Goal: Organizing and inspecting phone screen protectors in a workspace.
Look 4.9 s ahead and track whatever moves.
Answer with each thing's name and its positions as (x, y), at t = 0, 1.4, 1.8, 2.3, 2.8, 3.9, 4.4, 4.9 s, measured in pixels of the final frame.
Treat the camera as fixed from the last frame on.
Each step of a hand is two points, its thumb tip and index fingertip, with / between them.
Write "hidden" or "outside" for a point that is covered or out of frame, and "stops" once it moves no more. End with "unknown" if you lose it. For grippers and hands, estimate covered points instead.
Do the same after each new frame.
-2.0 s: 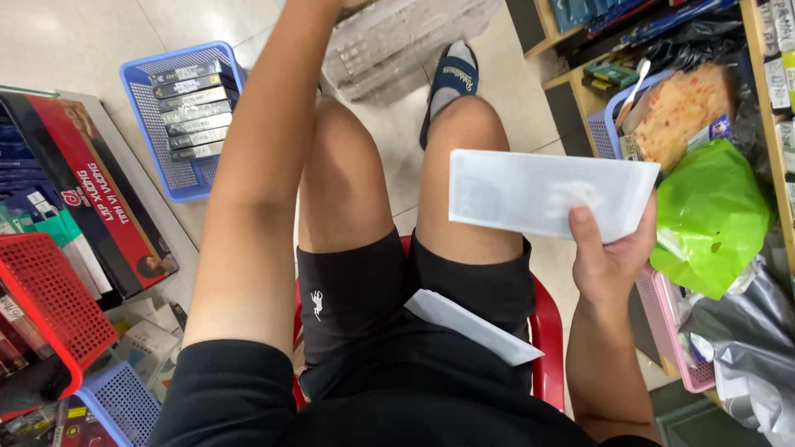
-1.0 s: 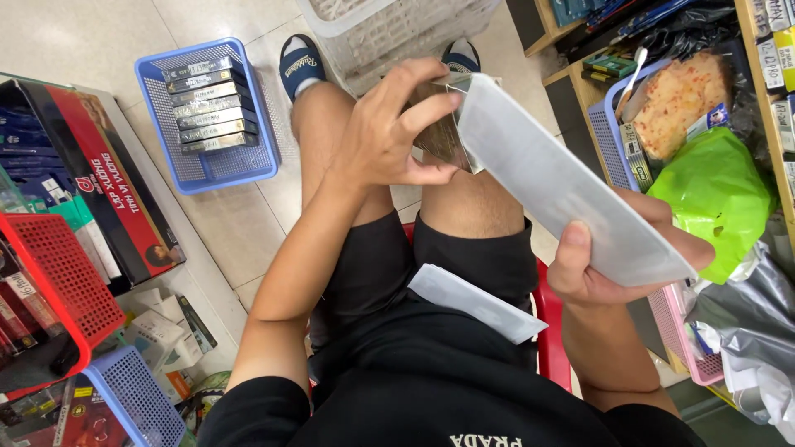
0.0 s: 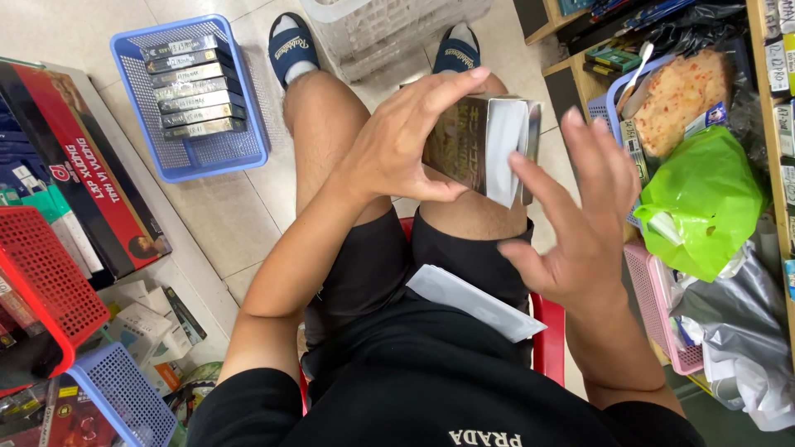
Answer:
white screen protector sleeve: hidden (452, 274) (492, 284) (469, 341) outside (443, 436) (428, 417) (413, 398)
black glass screen protector: hidden hidden hidden hidden hidden hidden outside (450, 392)
stack of white screen protector sleeves: (476, 303) (467, 290) (494, 337) stops
left hand: (465, 179)/(473, 77) outside (442, 249)/(448, 239) (468, 390)/(437, 353) outside/(469, 401) (425, 428)/(474, 375) outside/(484, 387) (418, 434)/(479, 348)
right hand: (493, 249)/(512, 155) (448, 276)/(448, 246) (496, 273)/(496, 243) (517, 333)/(544, 276) outside outside outside (522, 362)/(526, 352)

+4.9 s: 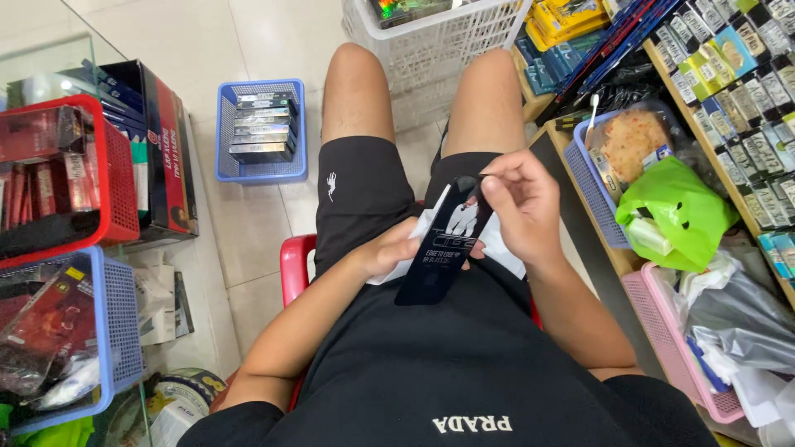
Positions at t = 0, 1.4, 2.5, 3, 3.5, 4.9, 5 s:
white screen protector sleeve: (410, 243) (416, 241) (407, 232) (402, 260) (403, 272) (423, 215) (424, 220)
black glass screen protector: (442, 241) (454, 237) (481, 267) (508, 236) (525, 226) (483, 238) (484, 239)
left hand: (410, 236)/(467, 220) (421, 224)/(474, 238) (410, 261)/(424, 175) (390, 243)/(442, 201) (403, 252)/(451, 224) (419, 216)/(423, 209) (414, 213)/(419, 208)
right hand: (490, 178)/(492, 172) (511, 254)/(461, 181) (468, 253)/(449, 243) (458, 262)/(449, 254) (440, 268)/(441, 263) (454, 214)/(456, 205) (457, 210)/(464, 210)

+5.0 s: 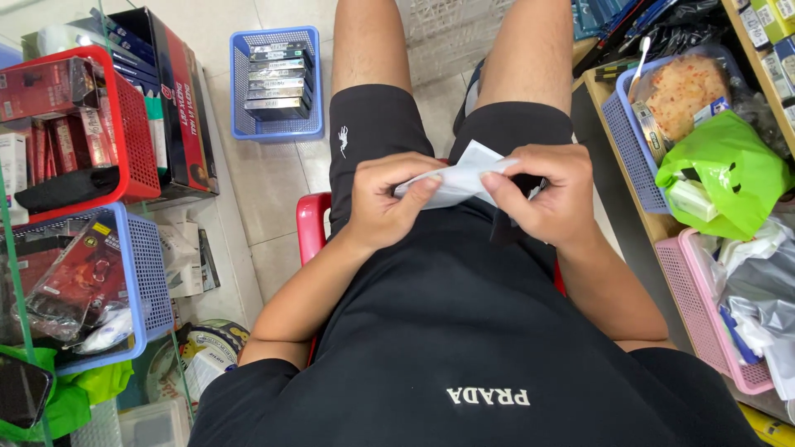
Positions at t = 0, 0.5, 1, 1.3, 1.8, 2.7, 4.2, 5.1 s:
white screen protector sleeve: (450, 185) (410, 178) (435, 201) (447, 203) (442, 196) (426, 186) (430, 170) (502, 25)
black glass screen protector: (515, 209) (478, 224) (617, 175) (599, 173) (566, 183) (523, 149) (483, 124) hidden
left hand: (439, 177)/(445, 171) (423, 174)/(421, 168) (449, 197)/(449, 188) (455, 201)/(455, 188) (442, 193)/(447, 175) (439, 174)/(434, 163) (431, 175)/(428, 162) (437, 3)/outside
right hand: (487, 175)/(495, 175) (471, 221)/(468, 197) (674, 164)/(723, 120) (662, 177)/(742, 150) (643, 183)/(737, 156) (605, 137)/(685, 114) (526, 93)/(536, 80) (538, 20)/(554, 13)

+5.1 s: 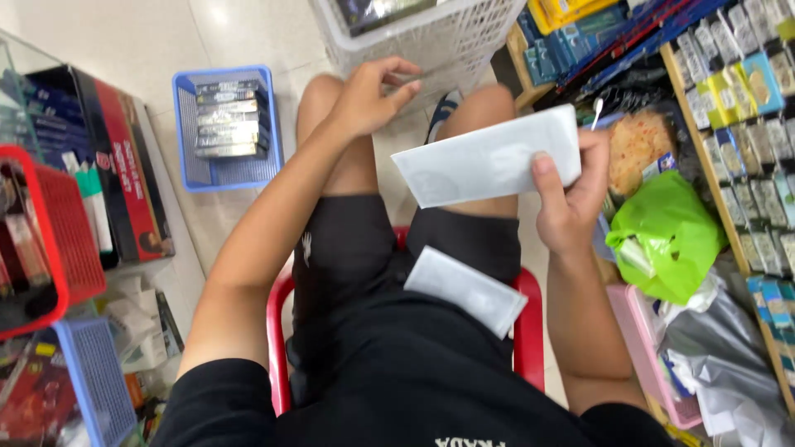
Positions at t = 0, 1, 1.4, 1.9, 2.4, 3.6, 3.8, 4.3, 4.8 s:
dark and gold screen protector box: hidden outside (430, 5) (430, 16) (440, 24) (453, 33) hidden hidden hidden
white screen protector sleeve: (491, 159) (575, 28) (537, 55) (521, 32) (507, 8) (478, 18) hidden hidden hidden
stack of white screen protector sleeves: (465, 291) (465, 291) (465, 291) (465, 291) (465, 291) (465, 291) (465, 291) (465, 291) (475, 277)
left hand: (416, 88)/(416, 74) (429, 19)/outside (431, 36)/outside (439, 48)/outside (437, 59)/outside (451, 57)/(434, 3) unknown
right hand: (530, 164)/(546, 157) (608, 50)/(648, 35) (576, 92)/(628, 76) (553, 51)/(591, 23) (529, 12)/outside (459, 47)/(466, 13) (452, 52)/(463, 13) (430, 257)/(413, 214) (448, 264)/(443, 250)

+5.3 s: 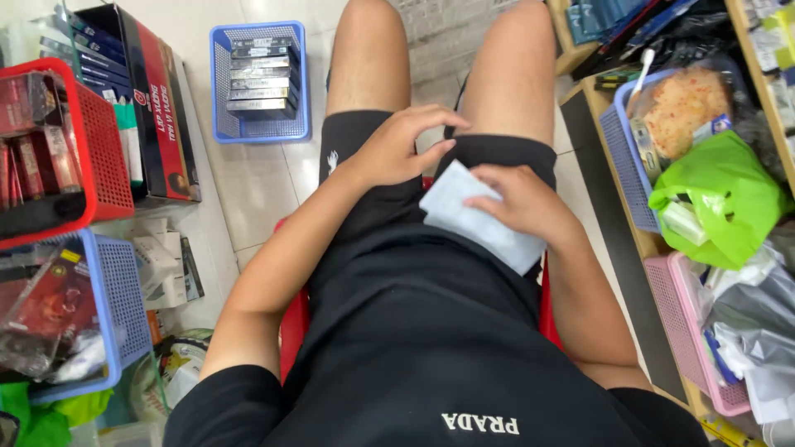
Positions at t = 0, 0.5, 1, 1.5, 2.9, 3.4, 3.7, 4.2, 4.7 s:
white screen protector sleeve: (478, 214) (505, 182) (383, 207) (432, 250) (439, 276) (425, 255) (438, 237) (458, 263) (444, 244)
black glass screen protector: hidden hidden hidden hidden hidden hidden (505, 233) (504, 243) (502, 254)
left hand: (451, 142)/(467, 122) (459, 239)/(490, 181) (413, 247)/(409, 159) (426, 284)/(465, 216) (417, 312)/(474, 263) (418, 286)/(470, 240) (410, 266)/(462, 226) (465, 293)/(501, 231) (444, 272)/(475, 232)
right hand: (466, 206)/(468, 182) (514, 153)/(517, 139) (462, 176)/(469, 147) (450, 255)/(457, 245) (504, 274)/(522, 276) (469, 258)/(473, 248) (512, 233)/(530, 217) (490, 283)/(505, 263) (558, 259)/(580, 237)

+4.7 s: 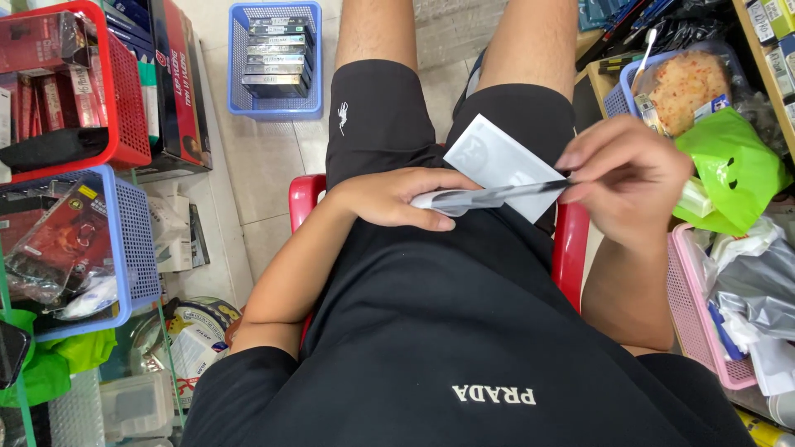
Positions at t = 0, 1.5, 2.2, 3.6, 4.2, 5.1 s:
white screen protector sleeve: (450, 201) (409, 158) (412, 187) (427, 177) (439, 188) (434, 186)
black glass screen protector: (509, 192) (454, 111) (453, 144) (603, 200) (587, 172) (557, 151)
left hand: (449, 227)/(481, 192) (405, 109)/(481, 108) (407, 148)/(480, 168) (418, 157)/(414, 156) (440, 178)/(437, 171) (446, 174)/(442, 159)
right hand: (566, 188)/(588, 169) (414, 264)/(397, 206) (497, 118)/(474, 36) (658, 201)/(660, 172) (647, 174)/(678, 151) (644, 151)/(686, 121)

